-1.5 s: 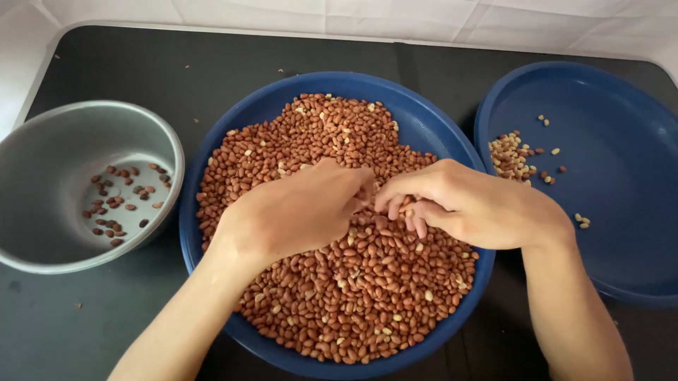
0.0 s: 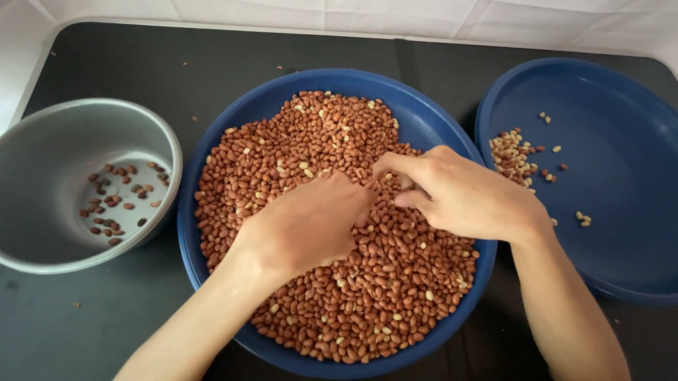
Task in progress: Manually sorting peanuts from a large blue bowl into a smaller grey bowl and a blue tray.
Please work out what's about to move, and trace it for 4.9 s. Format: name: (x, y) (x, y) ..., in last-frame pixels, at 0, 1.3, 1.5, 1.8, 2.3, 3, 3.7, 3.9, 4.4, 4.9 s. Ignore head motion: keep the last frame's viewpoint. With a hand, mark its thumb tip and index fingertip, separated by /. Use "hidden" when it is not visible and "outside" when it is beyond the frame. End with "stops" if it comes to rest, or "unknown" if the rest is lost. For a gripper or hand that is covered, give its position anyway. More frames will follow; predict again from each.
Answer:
left hand: (333, 230)/(342, 236) (354, 212)/(348, 211) (350, 210)/(336, 218) (343, 198)/(334, 215) (313, 211)/(306, 232) (323, 213)/(316, 226) (295, 169)/(288, 195) (294, 167)/(282, 189) (325, 166)/(323, 195) (345, 167)/(322, 195)
right hand: (395, 204)/(376, 189) (392, 211)/(358, 172) (397, 197)/(351, 174) (380, 216)/(356, 213) (384, 216)/(363, 216) (383, 211)/(374, 227) (393, 200)/(384, 197) (391, 210)/(410, 208) (377, 186)/(377, 204) (569, 131)/(535, 143)

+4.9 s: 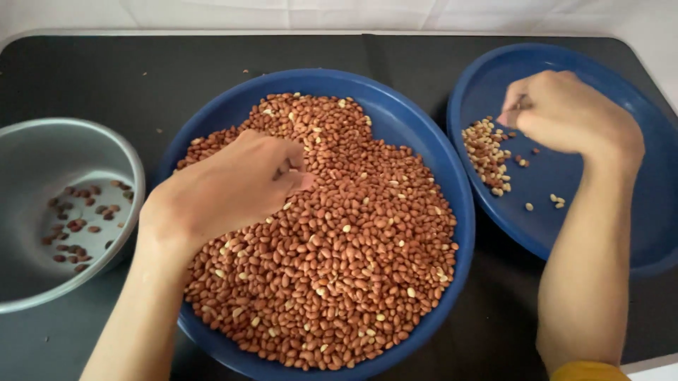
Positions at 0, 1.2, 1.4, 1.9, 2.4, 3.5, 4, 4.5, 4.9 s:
left hand: (310, 174)/(291, 204) (339, 146)/(339, 166) (346, 136)/(338, 166) (272, 146)/(285, 158) (280, 158)/(275, 162) (334, 148)/(318, 171) (320, 158)/(351, 159) (320, 172)/(338, 166) (335, 171)/(334, 168)
right hand: (534, 118)/(503, 131) (348, 159)/(352, 129) (346, 152)/(348, 140) (436, 112)/(428, 116) (530, 117)/(483, 94) (348, 162)/(347, 165) (370, 139)/(365, 163) (398, 144)/(393, 160) (389, 152)/(387, 166)

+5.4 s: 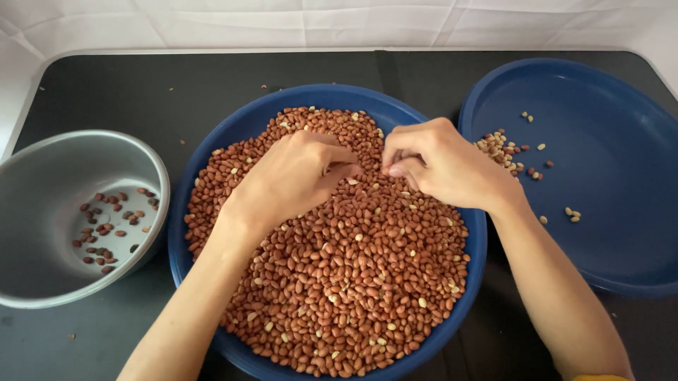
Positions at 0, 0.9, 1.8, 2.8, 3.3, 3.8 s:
left hand: (352, 168)/(359, 166) (368, 149)/(374, 152) (356, 146)/(379, 137) (347, 155)/(341, 166) (339, 164)/(350, 169) (348, 154)/(358, 161)
right hand: (394, 162)/(389, 174) (375, 145)/(365, 152) (370, 146)/(364, 157) (546, 122)/(513, 130) (384, 170)/(373, 168) (355, 163)/(351, 165)

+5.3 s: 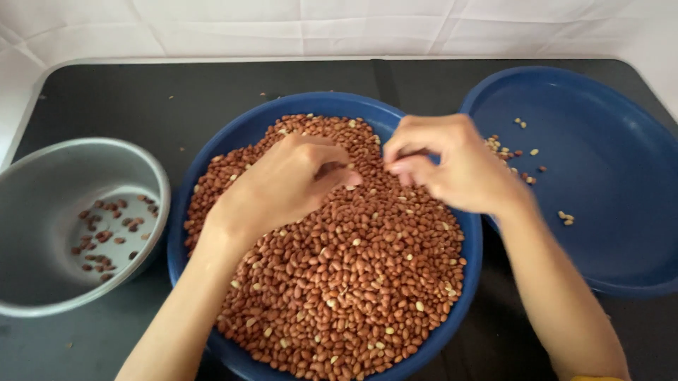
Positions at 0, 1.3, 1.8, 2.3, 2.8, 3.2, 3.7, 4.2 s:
pale peeled peanut: hidden hidden (371, 161) (414, 146) hidden hidden hidden hidden
left hand: (357, 172)/(354, 180) (352, 167)/(366, 181) (367, 183)/(379, 169) (318, 149)/(331, 147) (310, 166)/(320, 161) (308, 172)/(311, 172) (290, 187)/(296, 191) (297, 184)/(297, 181)
right hand: (389, 160)/(388, 171) (369, 165)/(366, 172) (375, 152)/(375, 163) (425, 140)/(421, 154) (553, 125)/(517, 131) (408, 177)/(379, 175) (405, 148)/(396, 151) (414, 162)/(376, 135)

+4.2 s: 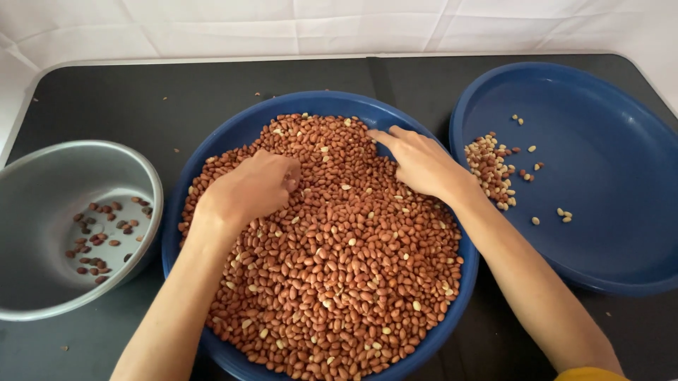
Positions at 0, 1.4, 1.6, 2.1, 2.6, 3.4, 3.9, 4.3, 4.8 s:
few pale peanuts: hidden hidden hidden hidden (388, 154) (376, 173) (400, 156) hidden hidden
left hand: (292, 184)/(293, 182) (274, 172)/(282, 170) (279, 174)/(282, 172) (283, 181)/(279, 182) (284, 167)/(288, 170) (310, 163)/(321, 172) (342, 166)/(351, 174) (328, 165)/(319, 189) (329, 179)/(334, 177)
right hand: (410, 161)/(372, 134) (392, 165)/(392, 167) (393, 169)/(390, 167) (396, 168)/(387, 170) (386, 162)/(381, 162) (376, 181)/(361, 182) (395, 169)/(389, 174) (490, 137)/(503, 151) (395, 171)/(387, 175)

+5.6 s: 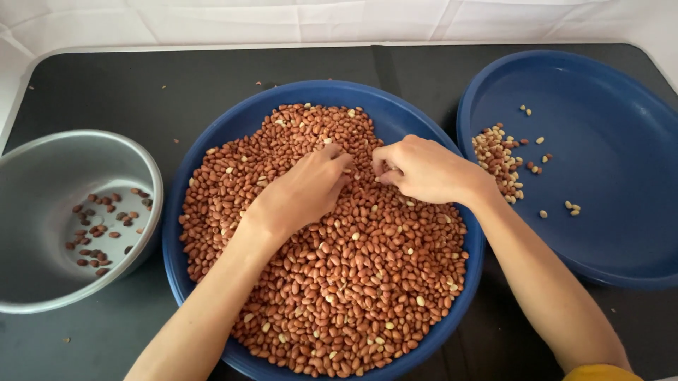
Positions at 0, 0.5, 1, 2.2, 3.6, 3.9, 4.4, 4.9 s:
left hand: (344, 178)/(348, 170) (331, 174)/(340, 164) (312, 157)/(317, 136) (321, 153)/(326, 156) (318, 159)/(322, 168) (292, 177)/(305, 196) (301, 180)/(315, 182) (318, 196)/(319, 195)
right hand: (389, 174)/(365, 156) (371, 165)/(345, 138) (372, 173)/(346, 150) (482, 125)/(487, 146) (475, 151)/(465, 151) (510, 112)/(501, 127) (393, 180)/(384, 188) (387, 187)/(380, 195)

